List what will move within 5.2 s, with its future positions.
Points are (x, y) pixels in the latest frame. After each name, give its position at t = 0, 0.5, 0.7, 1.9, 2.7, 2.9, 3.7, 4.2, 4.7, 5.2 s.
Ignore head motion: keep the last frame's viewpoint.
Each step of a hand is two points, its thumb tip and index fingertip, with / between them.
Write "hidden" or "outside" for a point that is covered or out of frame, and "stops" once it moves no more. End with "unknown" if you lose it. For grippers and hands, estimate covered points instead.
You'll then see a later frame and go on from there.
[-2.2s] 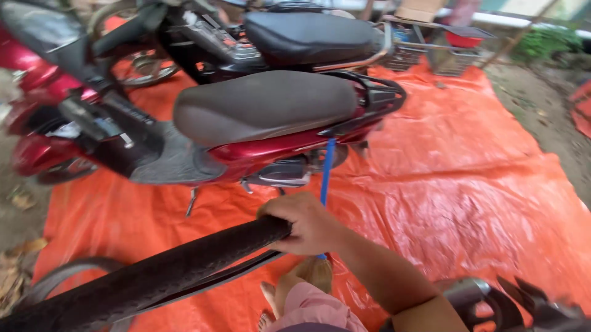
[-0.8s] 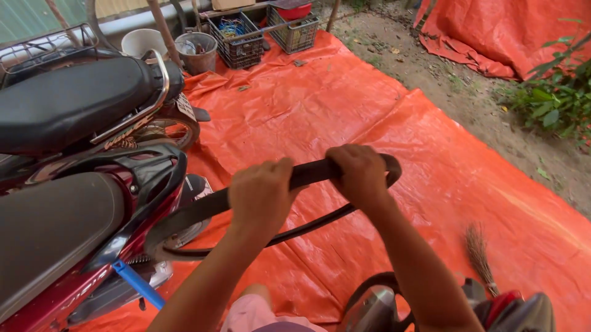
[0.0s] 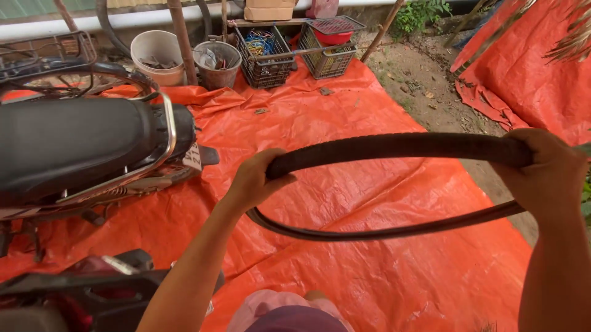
thin black bicycle tire: (392, 183) (367, 40) (350, 15) outside outside outside outside outside outside outside
left hand: (294, 178)/(285, 154) (320, 36)/(304, 19) (333, 15)/outside outside outside outside outside outside outside outside
right hand: (493, 154)/(509, 144) (428, 30)/outside (394, 9)/outside outside outside outside outside outside outside outside

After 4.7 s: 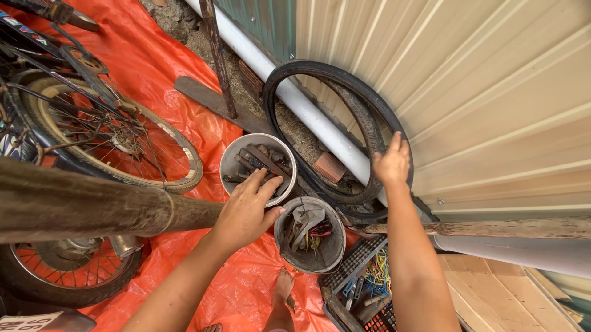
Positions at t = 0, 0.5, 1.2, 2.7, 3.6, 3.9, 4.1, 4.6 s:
thin black bicycle tire: (337, 140) (327, 159) (327, 159) hidden hidden hidden hidden hidden
left hand: (282, 208)/(277, 176) (216, 297)/(197, 249) outside outside outside outside outside outside
right hand: (377, 155)/(401, 131) (266, 198)/(267, 162) outside outside outside outside outside outside

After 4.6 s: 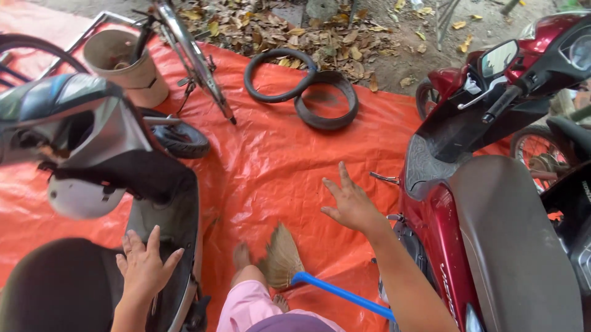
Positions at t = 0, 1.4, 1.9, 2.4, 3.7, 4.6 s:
inflated inner tube with blue tie: (280, 76) (280, 76) (280, 76) (280, 76) (342, 5) (361, 48)
left hand: (181, 251)/(154, 227) (289, 63)/(286, 47) (293, 61)/(291, 50) (288, 102)/(285, 91) outside outside
right hand: (323, 212)/(325, 179) (333, 71)/(345, 59) (322, 62)/(329, 48) (311, 86)/(317, 77) outside (377, 42)/(381, 49)

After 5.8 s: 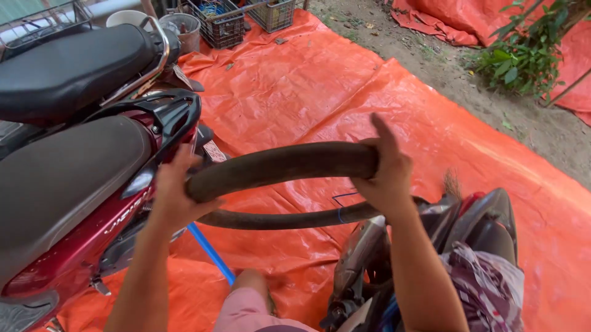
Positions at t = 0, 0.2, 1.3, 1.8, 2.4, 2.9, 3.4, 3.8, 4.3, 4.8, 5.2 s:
inflated inner tube with blue tie: (284, 184) (300, 152) (297, 8) outside outside outside outside outside outside outside outside
left hand: (222, 199)/(194, 156) (241, 137)/(227, 119) (260, 35)/outside outside outside outside outside outside outside outside outside
right hand: (351, 169)/(373, 118) (363, 138)/(378, 94) outside outside outside outside outside outside outside outside outside

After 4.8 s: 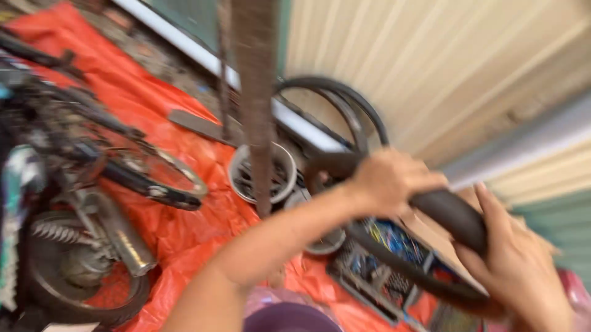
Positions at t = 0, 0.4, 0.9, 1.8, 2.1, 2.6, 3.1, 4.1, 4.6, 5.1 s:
inflated inner tube with blue tie: (406, 226) (374, 125) (322, 124) (313, 138) (318, 144) (318, 144) (318, 144) hidden hidden hidden
left hand: (415, 204)/(443, 184) (387, 111)/(405, 62) (324, 132)/(309, 108) (313, 154)/(302, 136) (315, 157)/(303, 137) (310, 150)/(326, 157) (336, 245)/(334, 209) outside outside unknown
right hand: (459, 242)/(487, 185) (425, 133)/(450, 95) (358, 128)/(364, 104) (344, 144)/(346, 128) (342, 139)/(347, 121) (329, 165)/(336, 135) (312, 182)/(280, 187) outside unknown

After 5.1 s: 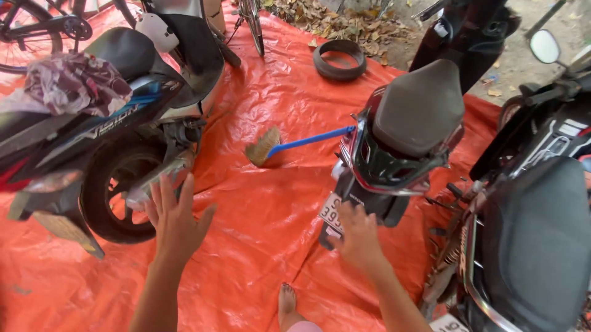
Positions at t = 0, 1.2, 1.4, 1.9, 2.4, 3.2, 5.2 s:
small wide dark tire: (339, 60) (339, 60) (339, 60) (339, 60) (339, 60) (339, 60) (338, 9)
left hand: (214, 207)/(189, 177) (182, 26)/(165, 3) (229, 25)/(226, 0) outside outside outside outside
right hand: (333, 233)/(345, 201) outside outside outside outside (334, 37)/(338, 39) outside

